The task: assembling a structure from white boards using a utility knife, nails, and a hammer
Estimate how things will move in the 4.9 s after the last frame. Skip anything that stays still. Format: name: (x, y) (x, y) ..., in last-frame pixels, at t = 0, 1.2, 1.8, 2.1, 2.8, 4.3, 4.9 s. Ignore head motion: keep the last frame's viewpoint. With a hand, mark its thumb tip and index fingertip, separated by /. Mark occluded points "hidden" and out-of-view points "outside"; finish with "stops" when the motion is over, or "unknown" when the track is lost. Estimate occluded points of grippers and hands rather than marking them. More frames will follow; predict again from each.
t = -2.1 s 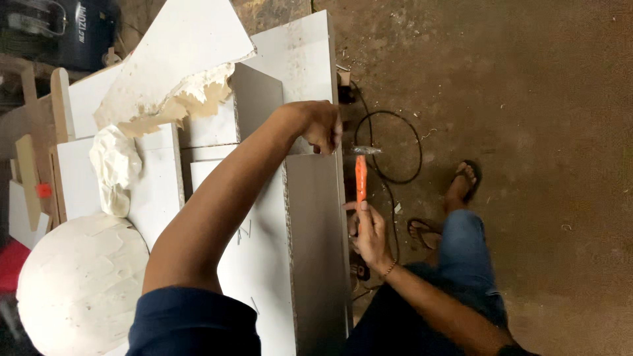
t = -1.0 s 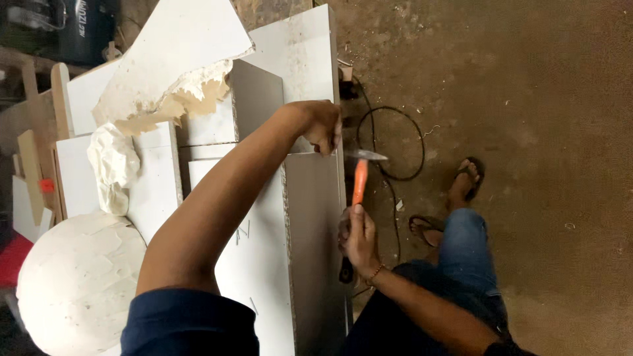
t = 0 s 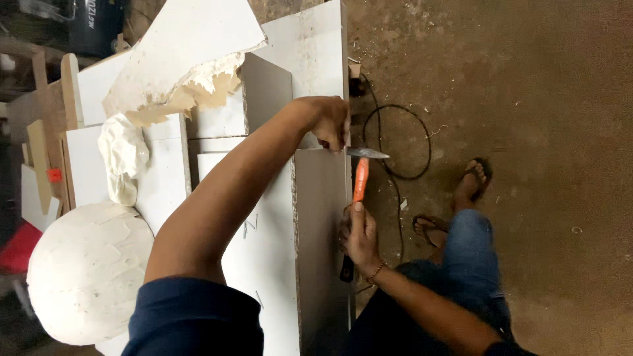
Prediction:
orange-handled hammer: (358, 200) (362, 197) (355, 197) (359, 196) (352, 194) hidden (472, 205)
left hand: (339, 154)/(338, 144) (320, 155)/(319, 146) (319, 158)/(322, 147) (318, 156)/(320, 145) (317, 158)/(322, 145) (248, 211)/(248, 203) (307, 122)/(323, 130)

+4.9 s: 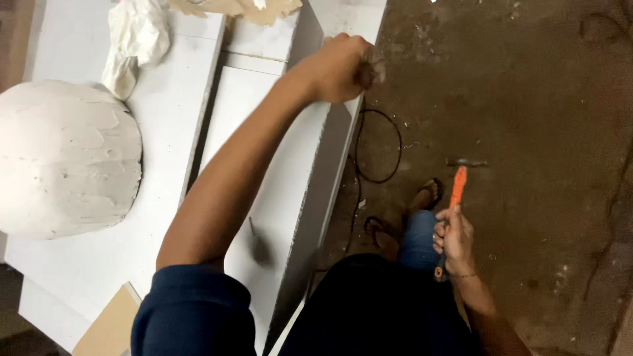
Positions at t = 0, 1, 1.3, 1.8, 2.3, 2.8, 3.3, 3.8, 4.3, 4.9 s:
orange-handled hammer: (455, 203) (394, 179) (384, 169) (374, 167) (377, 166) (369, 164) stops
left hand: (363, 75)/(376, 87) (355, 104)/(360, 93) (351, 109)/(356, 97) (352, 106)/(356, 95) (347, 106)/(352, 98) (349, 107)/(356, 102) (350, 108)/(355, 101) (349, 110)/(354, 101) (350, 107)/(355, 102) (352, 109)/(359, 98)
right hand: (457, 206)/(439, 220) (396, 184)/(378, 199) (387, 174)/(366, 187) (374, 169)/(354, 184) (378, 168)/(355, 183) (371, 167)/(349, 183) (369, 170)/(349, 186) (369, 168)/(350, 186) (369, 167)/(348, 184) (371, 167)/(348, 180)

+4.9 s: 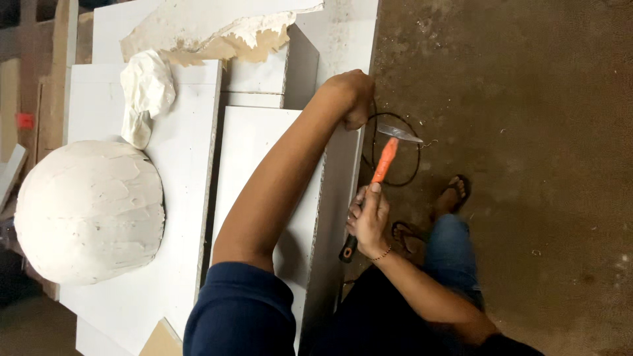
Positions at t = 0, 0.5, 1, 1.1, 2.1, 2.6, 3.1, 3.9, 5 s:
orange-handled hammer: (377, 181) (379, 176) (380, 175) (367, 174) (365, 174) (594, 195) outside outside (342, 50)
left hand: (353, 126)/(359, 113) (344, 95)/(338, 102) (335, 119)/(335, 122) (336, 117)/(333, 122) (336, 122)/(336, 124) (308, 93)/(310, 78) (360, 118)/(318, 102) (362, 110)/(356, 137) (335, 30)/(335, 113)
right hand: (378, 181)/(357, 196) (381, 178)/(361, 191) (375, 176)/(357, 192) (368, 174)/(353, 193) (361, 177)/(351, 196) (588, 191)/(572, 202) outside outside (351, 18)/(344, 19)

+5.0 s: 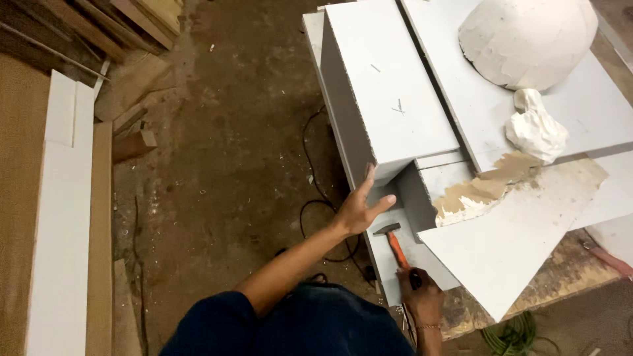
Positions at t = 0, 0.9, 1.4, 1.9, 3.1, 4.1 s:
orange-handled hammer: (401, 258) (412, 258) (415, 256) (415, 256) (415, 256) hidden
left hand: (392, 197)/(372, 165) (290, 146)/(291, 135) (255, 56)/(260, 53) (320, 6)/(328, 1) (318, 7)/(326, 8) (319, 16)/(326, 16)
right hand: (401, 271)/(408, 273) (402, 227)/(410, 229) (375, 202)/(384, 207) (352, 213)/(369, 220) (373, 168)/(378, 201) (376, 162)/(382, 170)

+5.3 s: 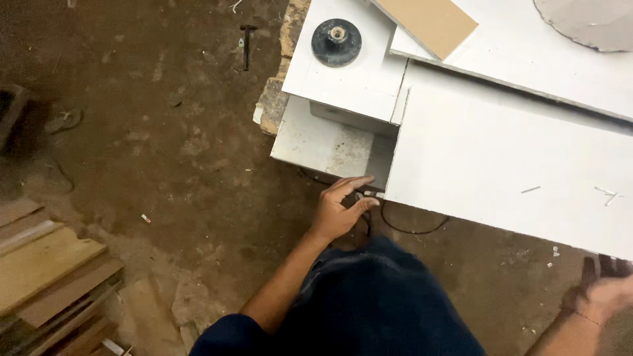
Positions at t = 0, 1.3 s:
left hand: (376, 203)/(372, 180) (395, 198)/(397, 189)

